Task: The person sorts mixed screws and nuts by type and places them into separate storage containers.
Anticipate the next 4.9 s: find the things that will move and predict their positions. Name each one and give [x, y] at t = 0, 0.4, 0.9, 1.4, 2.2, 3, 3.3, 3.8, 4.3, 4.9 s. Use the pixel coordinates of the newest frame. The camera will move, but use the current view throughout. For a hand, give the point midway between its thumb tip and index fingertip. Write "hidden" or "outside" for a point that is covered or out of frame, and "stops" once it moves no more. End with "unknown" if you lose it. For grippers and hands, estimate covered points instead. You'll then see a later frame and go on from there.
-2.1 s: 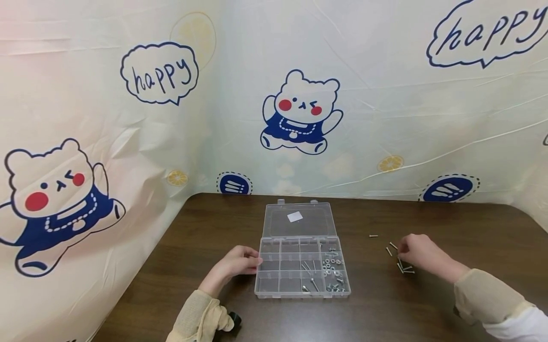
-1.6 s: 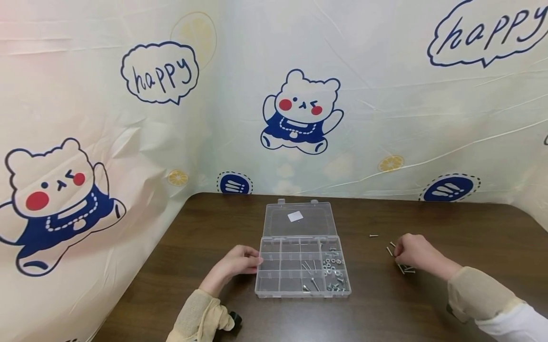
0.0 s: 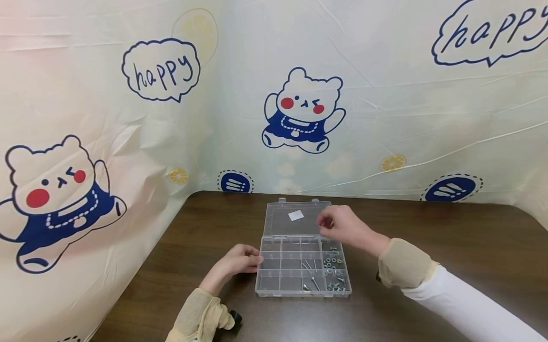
silver screw: [320, 226] [308, 239] hidden hidden hidden hidden hidden hidden hidden hidden
silver screw: [401, 254] [401, 254] [401, 254] [401, 254] [401, 254] [399, 252] [395, 252] [369, 239] [338, 235] [308, 241]
right hand: [313, 229] [303, 239] [308, 239] [336, 239] [382, 245] [392, 250] [388, 250] [364, 239] [333, 236] [305, 247]

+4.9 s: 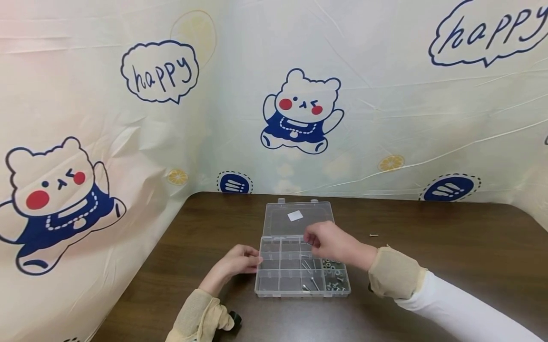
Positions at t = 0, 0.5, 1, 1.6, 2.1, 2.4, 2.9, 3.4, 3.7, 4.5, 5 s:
silver screw: [401, 269] [401, 269] [401, 269] [401, 269] [401, 269] [398, 269] [394, 268] [359, 242] [330, 235] hidden hidden
right hand: [304, 247] [303, 256] [321, 257] [347, 256] [380, 259] [390, 267] [387, 269] [355, 244] [325, 237] [315, 240] [345, 244]

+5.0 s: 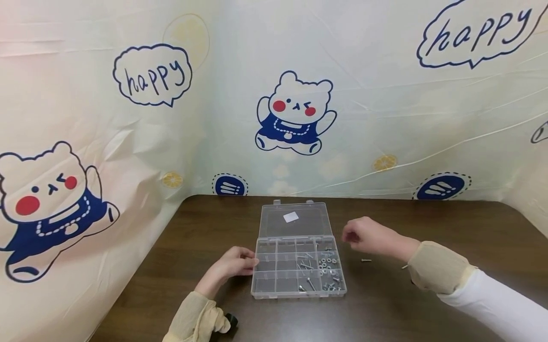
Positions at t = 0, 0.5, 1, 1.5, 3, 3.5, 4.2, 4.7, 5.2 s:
silver screw: [366, 260] [366, 260] [363, 257] [357, 252] [300, 252] stops
silver screw: hidden hidden hidden hidden hidden hidden hidden [378, 245] [351, 232]
right hand: [340, 243] [354, 252] [356, 260] [350, 253] [313, 235] [340, 234] [371, 244] [372, 245] [346, 233]

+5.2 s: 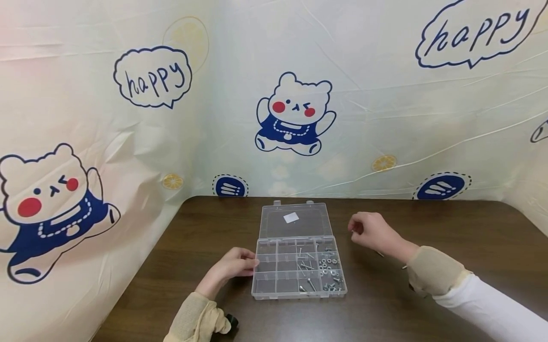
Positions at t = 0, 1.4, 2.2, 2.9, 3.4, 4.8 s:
silver screw: [380, 254] hidden hidden [362, 253] [331, 238] hidden
right hand: [346, 233] [318, 243] [362, 255] [356, 256] [325, 241] [327, 240]

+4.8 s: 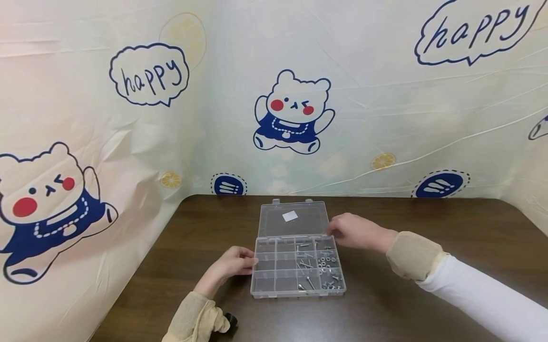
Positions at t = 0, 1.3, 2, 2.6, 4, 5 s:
short silver screw: hidden [363, 233] [329, 228] [304, 235] [303, 244] [303, 244]
right hand: [325, 238] [358, 234] [324, 231] [298, 236] [380, 258] [368, 264]

